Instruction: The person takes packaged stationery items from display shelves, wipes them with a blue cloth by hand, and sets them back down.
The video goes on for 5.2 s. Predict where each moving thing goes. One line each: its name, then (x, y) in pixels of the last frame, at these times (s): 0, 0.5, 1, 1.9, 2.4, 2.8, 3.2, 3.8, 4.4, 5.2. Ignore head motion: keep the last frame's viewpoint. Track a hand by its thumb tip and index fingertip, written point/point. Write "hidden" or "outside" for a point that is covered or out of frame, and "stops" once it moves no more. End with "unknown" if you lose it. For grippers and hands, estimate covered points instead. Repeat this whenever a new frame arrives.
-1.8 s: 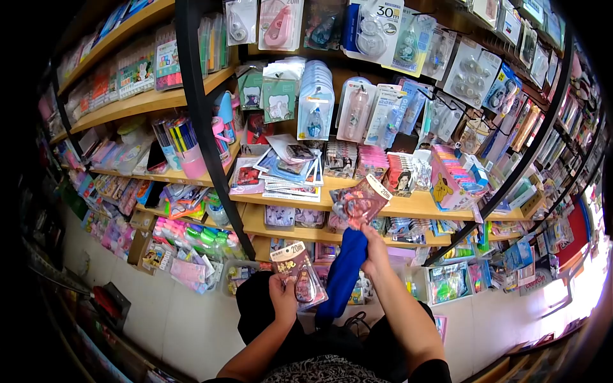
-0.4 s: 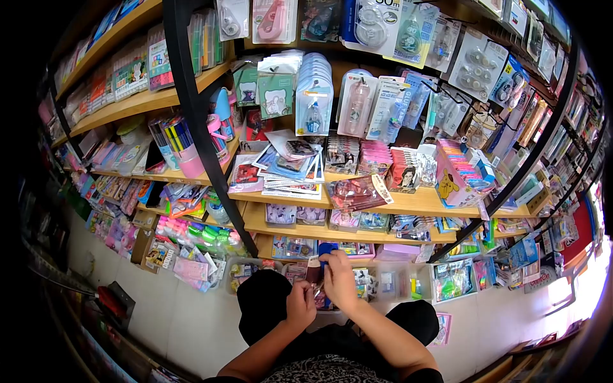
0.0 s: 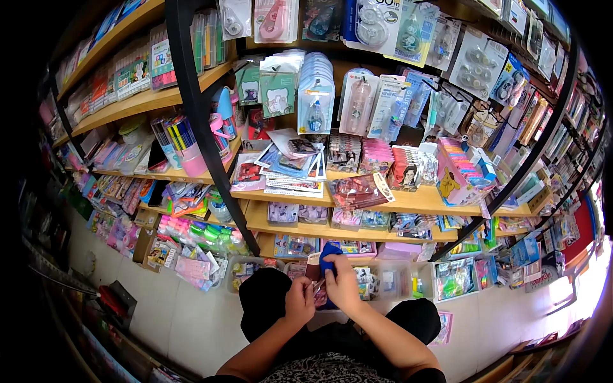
blue cloth: (329, 255) (335, 254) (351, 256) (341, 279) (351, 268) (346, 284) (346, 285) (357, 311) (347, 252) (374, 290)
dark red correction tape pack: (314, 278) (322, 281) (326, 280) (326, 274) (324, 267) (328, 262) (319, 263) (336, 273) (365, 189) (361, 188)
left hand: (311, 285)/(308, 282) (315, 287)/(313, 285) (316, 286)/(312, 283) (318, 285)/(314, 284) (325, 281)/(326, 269) (315, 271)/(321, 262) (306, 266)/(310, 257) (322, 266)/(329, 259) (307, 263)/(316, 261) (335, 29)/(336, 32)
right hand: (330, 268)/(329, 259) (338, 276)/(332, 269) (366, 263)/(361, 254) (345, 281)/(342, 271) (349, 281)/(348, 270) (334, 308)/(325, 296) (343, 314)/(332, 307) (349, 285)/(345, 285) (371, 197)/(363, 200) (398, 258)/(390, 260)

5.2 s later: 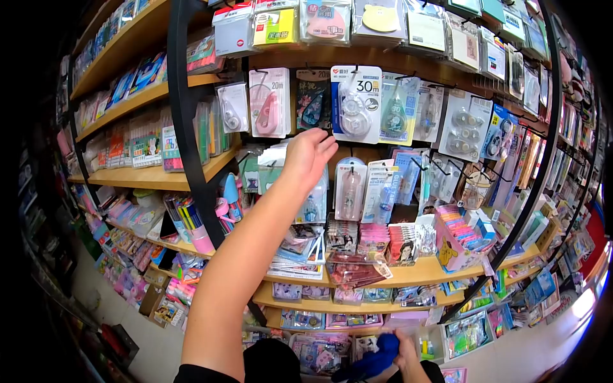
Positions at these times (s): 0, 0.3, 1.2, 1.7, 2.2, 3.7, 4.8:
blue cloth: (374, 359) (392, 356) (388, 355) (391, 357) (385, 348) (388, 362) (385, 366)
teal floral correction tape packs: (312, 101) (309, 99) (309, 98) (311, 105) (307, 101) (300, 103) (325, 184)
left hand: (318, 129)/(322, 128) (310, 111)/(310, 117) (299, 102)/(300, 102) (308, 115)/(309, 117) (305, 103)/(311, 109) (282, 108)/(285, 110) (321, 223)/(293, 196)
right hand: (397, 329)/(389, 332) (399, 343)/(391, 347) (395, 341)/(386, 345) (399, 346)/(391, 349) (392, 342)/(386, 344) (397, 350)/(389, 352) (404, 345)/(398, 346)

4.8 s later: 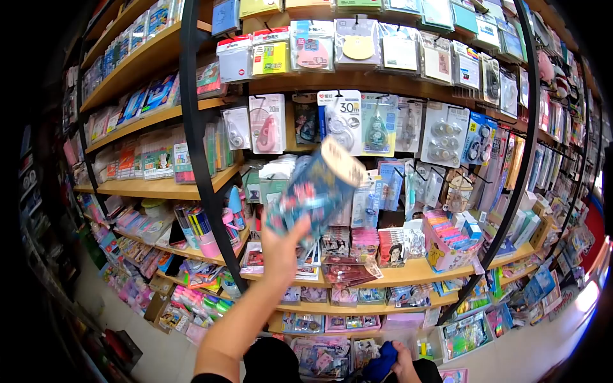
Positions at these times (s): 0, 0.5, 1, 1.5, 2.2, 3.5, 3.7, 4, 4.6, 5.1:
blue cloth: (380, 362) (347, 309) (356, 326) (364, 337) (372, 319) (366, 350) (350, 363) (338, 351) (339, 350) (342, 366)
teal floral correction tape packs: (314, 191) (353, 296) (346, 307) (339, 305) (346, 315) (338, 310) (340, 312) (338, 310) (344, 314) (352, 323)
left hand: (307, 219)/(287, 199) (342, 320)/(332, 309) (336, 330)/(321, 318) (327, 324)/(314, 313) (333, 336)/(318, 323) (317, 326)/(311, 314) (319, 326)/(319, 315) (317, 322)/(321, 315) (329, 328)/(325, 320) (332, 336)/(326, 327)
right hand: (397, 341)/(392, 343) (333, 325)/(340, 311) (357, 319)/(365, 312) (375, 313)/(378, 306) (374, 309)/(375, 300) (374, 331)/(370, 321) (367, 330)/(366, 318) (332, 357)/(326, 346) (335, 355)/(329, 346) (343, 339)/(337, 331)

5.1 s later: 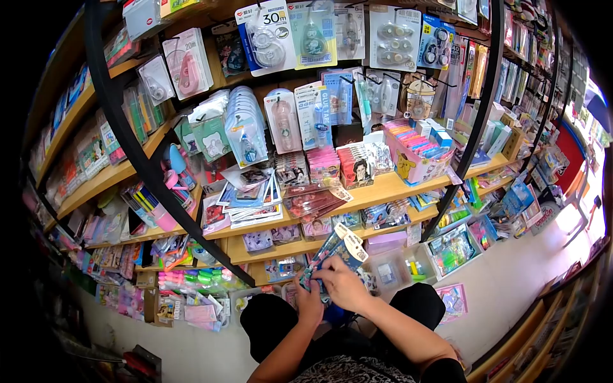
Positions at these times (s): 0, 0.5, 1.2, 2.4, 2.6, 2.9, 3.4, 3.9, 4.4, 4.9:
blue cloth: (335, 312) (342, 297) (352, 295) (332, 302) (334, 300) (328, 301) (346, 290) (350, 276) (348, 297) (355, 271)
teal floral correction tape packs: (332, 259) (322, 258) (333, 265) (317, 263) (319, 265) (317, 260) (318, 266) stops
left hand: (315, 278)/(306, 269) (296, 272)/(304, 262) (303, 278)/(312, 267) (302, 281)/(296, 272) (301, 282)/(294, 274) (302, 282)/(297, 275) (305, 287)/(297, 278) (306, 290)/(300, 280) (298, 286)/(294, 277) (295, 285)/(292, 276)
right hand: (326, 281)/(317, 274) (337, 268)/(339, 270) (350, 262)/(349, 255) (339, 267)/(341, 265) (342, 267)/(343, 267) (332, 280)/(331, 282) (347, 244)/(350, 244) (352, 251)/(351, 250) (345, 263)/(345, 257) (357, 268)/(357, 263)

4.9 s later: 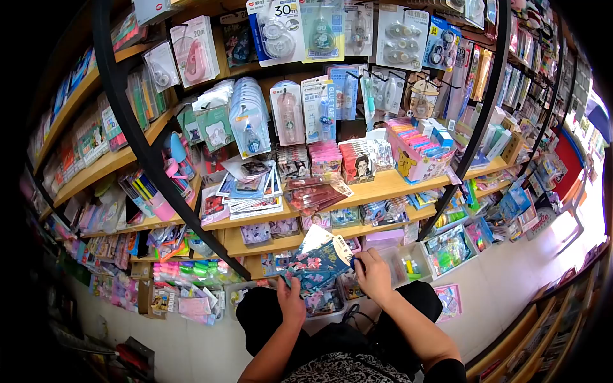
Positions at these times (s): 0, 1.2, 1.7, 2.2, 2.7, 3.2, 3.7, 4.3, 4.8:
blue cloth: (355, 265) (333, 293) (357, 294) (334, 304) (350, 296) (367, 285) (348, 298) (348, 292) (349, 286)
teal floral correction tape packs: (318, 261) (332, 263) (334, 275) (309, 259) (322, 271) (313, 274) (311, 275) (302, 273) (303, 273)
left hand: (294, 278)/(292, 269) (314, 282)/(318, 275) (314, 277)/(326, 272) (281, 263)/(294, 255) (290, 271)/(304, 264) (286, 268)/(297, 259) (288, 268)/(301, 259) (299, 275)/(296, 264) (301, 274)/(301, 265)
right hand: (357, 262)/(357, 258) (321, 296)/(329, 289) (320, 269)/(327, 269) (336, 275)/(342, 276) (337, 265)/(335, 265) (356, 271)/(361, 264) (340, 284)/(349, 274) (309, 304)/(317, 291) (308, 270)/(305, 263)

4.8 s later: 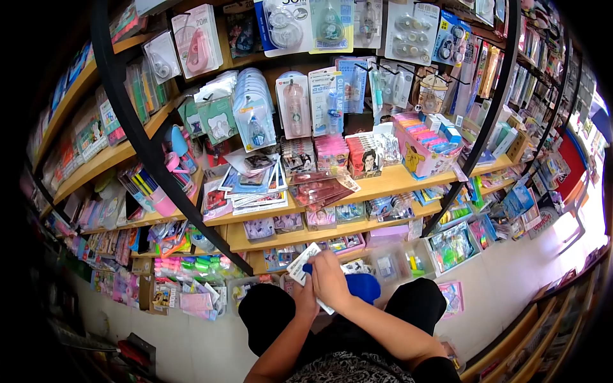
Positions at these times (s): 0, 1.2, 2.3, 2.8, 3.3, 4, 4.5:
blue cloth: (356, 285) (368, 293) (369, 301) (386, 252) (382, 245) (385, 274) (392, 254)
teal floral correction tape packs: (308, 271) (316, 264) (362, 242) (398, 194) (389, 186) stops
left hand: (307, 272)/(307, 263) (322, 268)/(306, 262) (352, 259)/(352, 259) (345, 282)/(348, 284) (319, 272)/(322, 273) (249, 53)/(247, 49) (252, 38)/(229, 43)
right hand: (314, 269)/(312, 262) (323, 306)/(336, 276) (363, 272)/(366, 259) (397, 201)/(397, 202) (399, 189)/(388, 199) (411, 240)/(398, 250) (405, 232)/(394, 239)

